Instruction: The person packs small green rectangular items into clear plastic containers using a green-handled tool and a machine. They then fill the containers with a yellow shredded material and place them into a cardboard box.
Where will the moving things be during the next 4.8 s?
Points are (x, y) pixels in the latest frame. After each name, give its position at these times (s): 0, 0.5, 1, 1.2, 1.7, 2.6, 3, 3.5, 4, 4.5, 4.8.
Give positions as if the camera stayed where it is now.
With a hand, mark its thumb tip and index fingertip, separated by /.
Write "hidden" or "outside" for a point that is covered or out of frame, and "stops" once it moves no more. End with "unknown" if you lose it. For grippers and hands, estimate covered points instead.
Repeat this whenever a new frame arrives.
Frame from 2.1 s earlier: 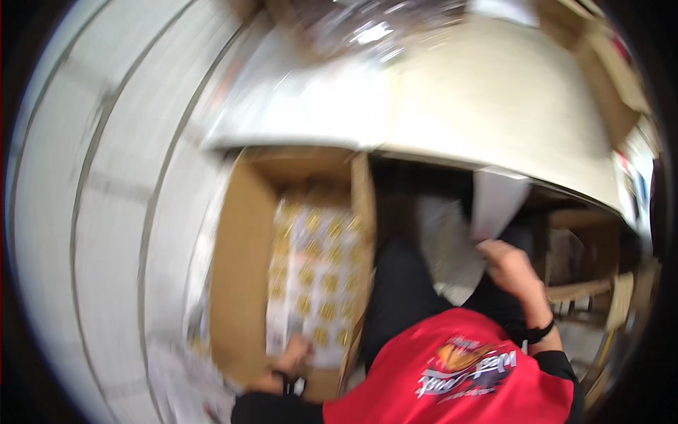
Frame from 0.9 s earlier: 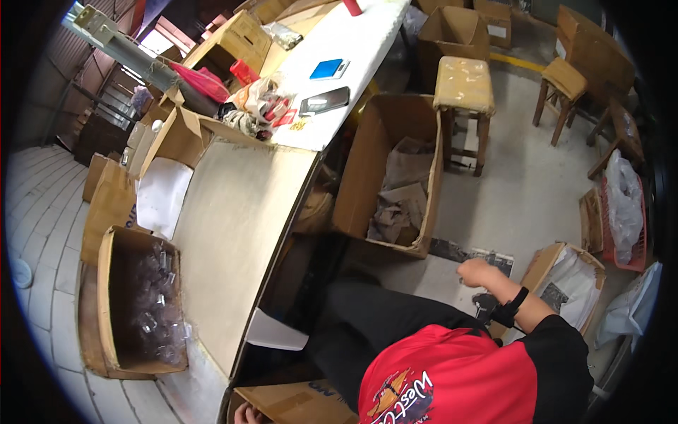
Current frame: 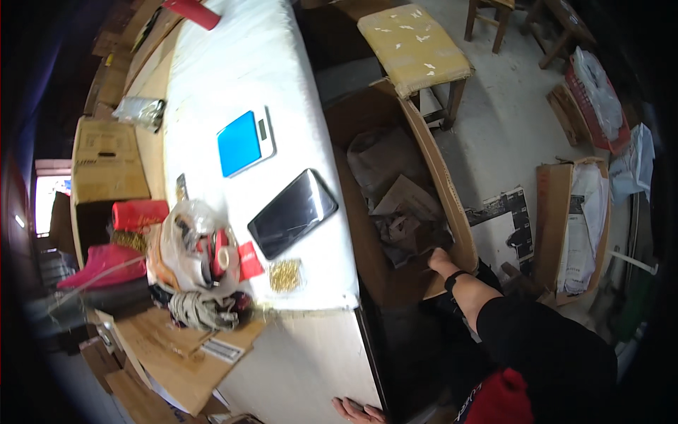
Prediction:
newspaper sheet with colour photo: (394, 185) (394, 185) (390, 182) (386, 183) (387, 181) (381, 176) (378, 173) (512, 193) outside outside outside
clump of gold metal pins: hidden hidden (384, 188) (385, 187) (397, 190) (384, 191) (388, 198) (511, 214) outside outside outside
left hand: (366, 404)/(344, 399) (435, 297)/(426, 285) (389, 227)/(388, 228) (377, 226)/(376, 230) (373, 207)/(375, 211) (374, 227)/(366, 222) (365, 232)/(364, 226) (450, 252)/(447, 231) outside outside outside
right hand: (428, 258)/(431, 255) (423, 199)/(426, 196) (426, 197)/(428, 189) (422, 201)/(427, 194) (425, 199)/(428, 200) (404, 211)/(403, 195) (419, 225)/(413, 199) (569, 230)/(559, 205) outside outside (330, 419)/(330, 422)

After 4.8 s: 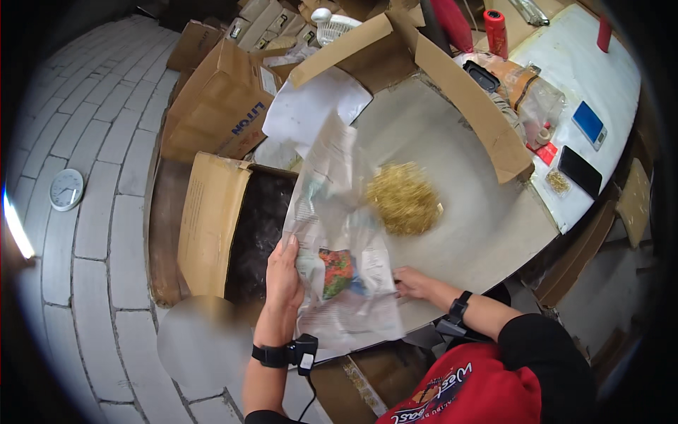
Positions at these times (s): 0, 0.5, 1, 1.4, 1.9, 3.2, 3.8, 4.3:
newspaper sheet with colour photo: (337, 244) (319, 258) (316, 290) (303, 335) outside outside outside outside
clump of gold metal pins: (404, 198) (478, 75) stops
small wire-pronged hand rake: hidden hidden outside outside hidden outside (353, 418) (350, 414)
left hand: (293, 238)/(302, 227) (273, 299)/(280, 292) (302, 341)/(281, 339) (327, 388)/(312, 384) outside outside outside outside
right hand: (391, 272)/(383, 274) (390, 274)/(389, 276) (380, 252)/(385, 253) (332, 296)/(336, 296) (292, 399)/(293, 400) outside (343, 408)/(338, 410) (318, 417)/(311, 417)

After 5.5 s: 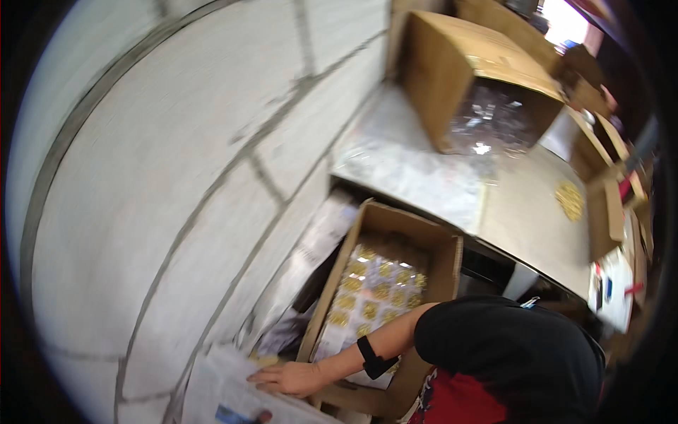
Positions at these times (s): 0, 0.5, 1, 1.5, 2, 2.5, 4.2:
clump of gold metal pins: (569, 199) (569, 199) (569, 199) (568, 197) (551, 184) (569, 155) (578, 173)
left hand: outside (277, 359)/(266, 351) (494, 221)/(493, 214) (502, 221)/(498, 211) (495, 230)/(491, 216) (499, 227)/(495, 214) (501, 227)/(497, 214)
right hand: (283, 390)/(260, 384) (453, 257)/(444, 245) (567, 226)/(563, 232) (557, 209)/(556, 215) (545, 204)/(544, 208) (566, 185)/(559, 182) (581, 189)/(579, 194)

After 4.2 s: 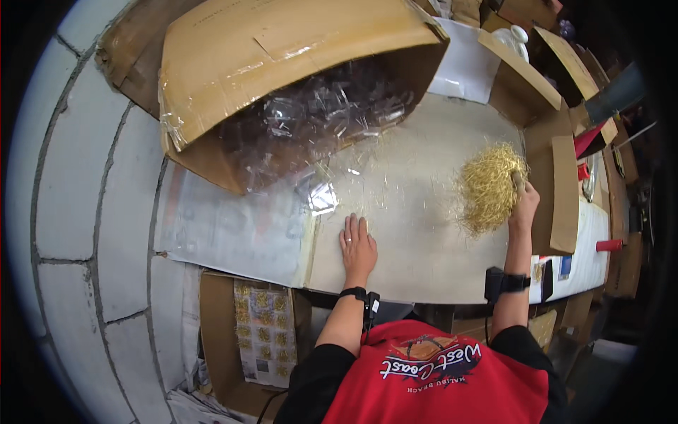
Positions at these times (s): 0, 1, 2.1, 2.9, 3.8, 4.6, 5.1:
clump of gold metal pins: (490, 188) (500, 189) (499, 157) (476, 160) (439, 158) (479, 159) (485, 163)
left hand: (369, 237)/(361, 220) (368, 236)/(360, 219) (368, 235)/(361, 218) (367, 242)/(362, 223) (356, 228)/(350, 213) (358, 237)/(352, 218) (357, 238)/(351, 218)
right hand: (516, 171)/(511, 177) (520, 176)/(518, 182) (524, 145)/(523, 154) (499, 171)/(499, 170) (432, 142)/(431, 145) (481, 156)/(478, 172) (487, 161)/(482, 168)

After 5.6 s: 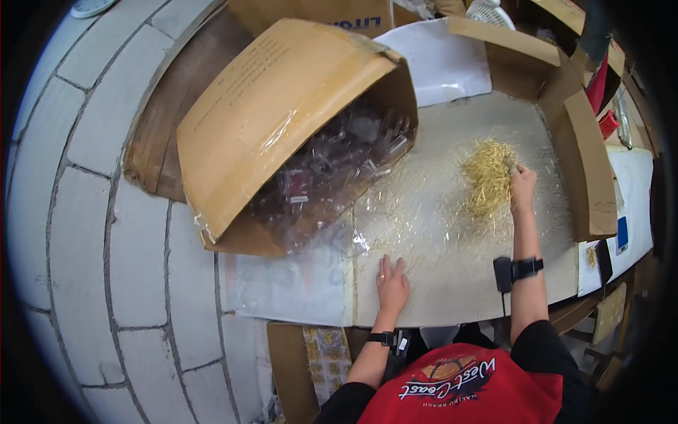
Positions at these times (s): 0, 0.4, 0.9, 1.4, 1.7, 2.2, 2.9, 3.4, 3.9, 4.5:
clump of gold metal pins: (487, 175) (502, 166) (513, 181) (511, 175) (519, 173) (530, 161) (512, 127) stops
left hand: (402, 276)/(398, 262) (251, 252)/(238, 255) (241, 229)/(243, 232) (290, 300)/(283, 299) (316, 289)/(306, 288) (305, 308)/(296, 308) (326, 301)/(309, 300) stops
right hand: (504, 155)/(504, 169) (518, 153)/(514, 157) (533, 167)/(527, 165) (533, 159)/(530, 157) (537, 164)/(533, 162) (544, 146)/(544, 159) (529, 123)/(534, 130) (531, 128)/(531, 126) (528, 128)/(528, 133) (531, 139)/(531, 140)

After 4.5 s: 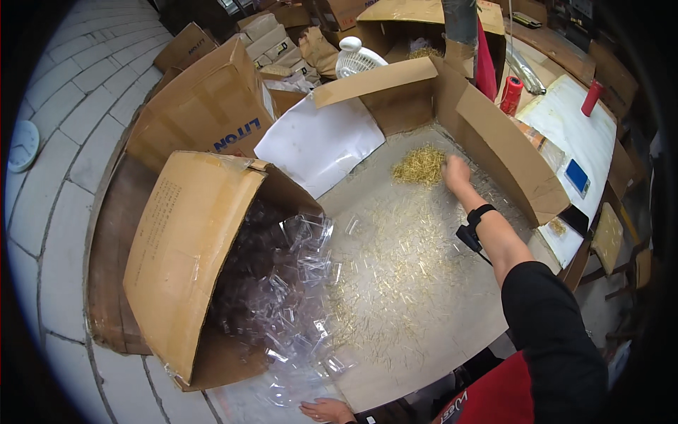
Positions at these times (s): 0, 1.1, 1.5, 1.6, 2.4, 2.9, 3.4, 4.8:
left hand: (317, 400)/(302, 403) (318, 400)/(302, 403) (319, 401)/(302, 404) (319, 401)/(302, 404) (318, 403)/(303, 405) (315, 399)/(300, 402) (310, 398)/(299, 398) (591, 255)/(586, 257)
right hand: (443, 162)/(443, 162) (437, 158)/(431, 156) (437, 156)/(432, 152) (437, 156)/(432, 152) (443, 158)/(430, 149) (500, 213)/(468, 214) (585, 308)/(559, 344) (609, 359)/(607, 358)

